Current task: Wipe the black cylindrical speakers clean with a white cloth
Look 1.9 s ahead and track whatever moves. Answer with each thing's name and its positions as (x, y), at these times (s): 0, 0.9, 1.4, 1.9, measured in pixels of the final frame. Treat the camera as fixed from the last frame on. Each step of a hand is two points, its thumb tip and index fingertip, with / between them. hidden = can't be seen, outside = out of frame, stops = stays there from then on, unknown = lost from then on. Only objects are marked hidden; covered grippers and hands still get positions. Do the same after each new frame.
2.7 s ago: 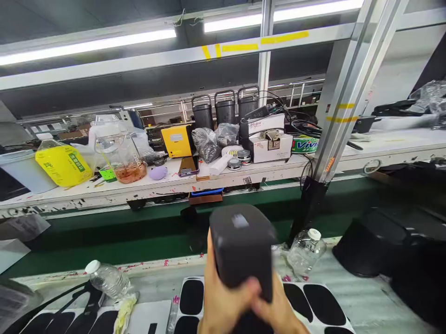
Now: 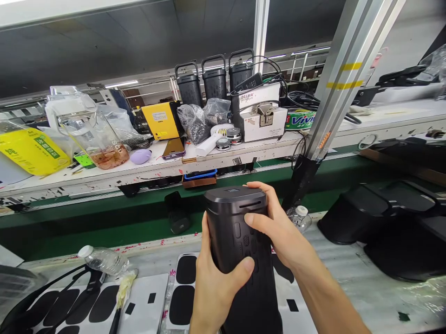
black cylindrical speaker with handle: (242, 263) (240, 263) (230, 261) (232, 262)
left hand: (250, 251)/(208, 212) (246, 253)/(204, 214) (212, 243)/(209, 219) (219, 243)/(207, 215)
right hand: (245, 213)/(248, 186) (245, 213)/(246, 184) (261, 225)/(257, 207) (269, 270)/(268, 254)

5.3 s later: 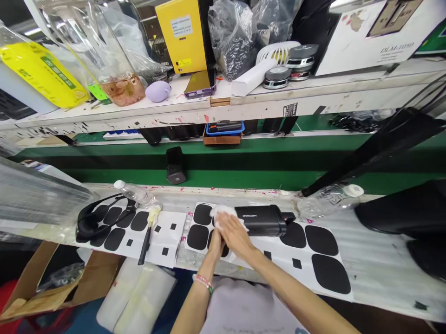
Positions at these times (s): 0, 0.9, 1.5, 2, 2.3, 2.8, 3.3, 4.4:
white cloth: (224, 215) (248, 207) (247, 208) (248, 208) (248, 208) (245, 208) (296, 211) (236, 230)
left hand: (218, 220)/(226, 221) (222, 221)/(218, 210) stops
right hand: (221, 225)/(216, 216) (245, 203)/(243, 208) (242, 209)/(242, 210) (242, 209)/(242, 211) (242, 210)/(242, 211) (238, 217)/(232, 208) (294, 199)/(294, 205) (240, 240)/(232, 236)

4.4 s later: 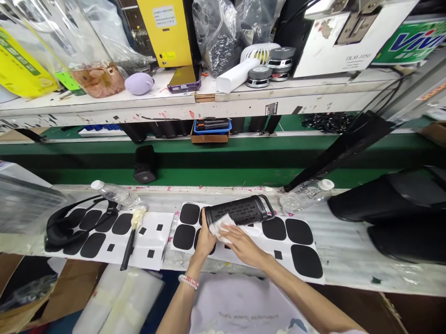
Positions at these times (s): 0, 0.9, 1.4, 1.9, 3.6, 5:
black cylindrical speaker with handle: hidden (242, 234) (238, 223) (240, 224) (262, 218) (247, 235)
white cloth: (222, 227) (281, 217) (227, 221) (284, 207) hidden (280, 212)
right hand: (226, 237)/(218, 233) (283, 207)/(275, 212) (222, 237)/(216, 224) (300, 195)/(291, 208) unknown

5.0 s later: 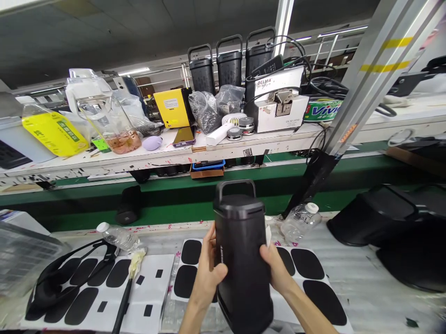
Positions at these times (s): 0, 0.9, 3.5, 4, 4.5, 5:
black cylindrical speaker with handle: (242, 262) (231, 250) (231, 268) (231, 250) (235, 255) (201, 225)
white cloth: (268, 236) (258, 254) (186, 209) (248, 176) (273, 214) (258, 242)
left hand: (225, 263)/(214, 225) (237, 269)/(209, 231) (237, 250)/(209, 222) (221, 235)/(201, 209) (208, 222)/(203, 206) (163, 223)/(173, 205)
right hand: (260, 244)/(243, 235) (239, 261)/(237, 243) (233, 257)/(219, 225) (245, 204)/(237, 199) (274, 197)/(253, 200) (257, 242)/(241, 237)

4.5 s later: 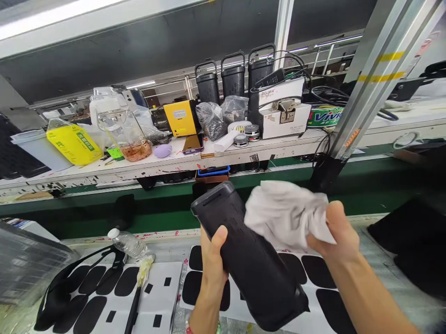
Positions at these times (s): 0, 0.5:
black cylindrical speaker with handle: (249, 258) (214, 229)
white cloth: (286, 215) (271, 246)
left hand: (222, 225)/(214, 210) (178, 226)/(185, 210)
right hand: (286, 198)/(264, 202) (270, 245)/(253, 241)

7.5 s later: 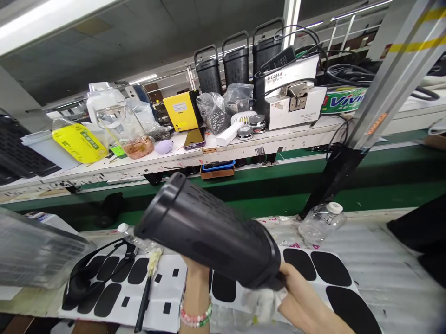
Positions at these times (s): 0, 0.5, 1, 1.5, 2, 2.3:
black cylindrical speaker with handle: (203, 231) (208, 233) (234, 234) (264, 254) (267, 240) (241, 245)
white cloth: (275, 235) (284, 234) (317, 241) (297, 200) (287, 213) (307, 238)

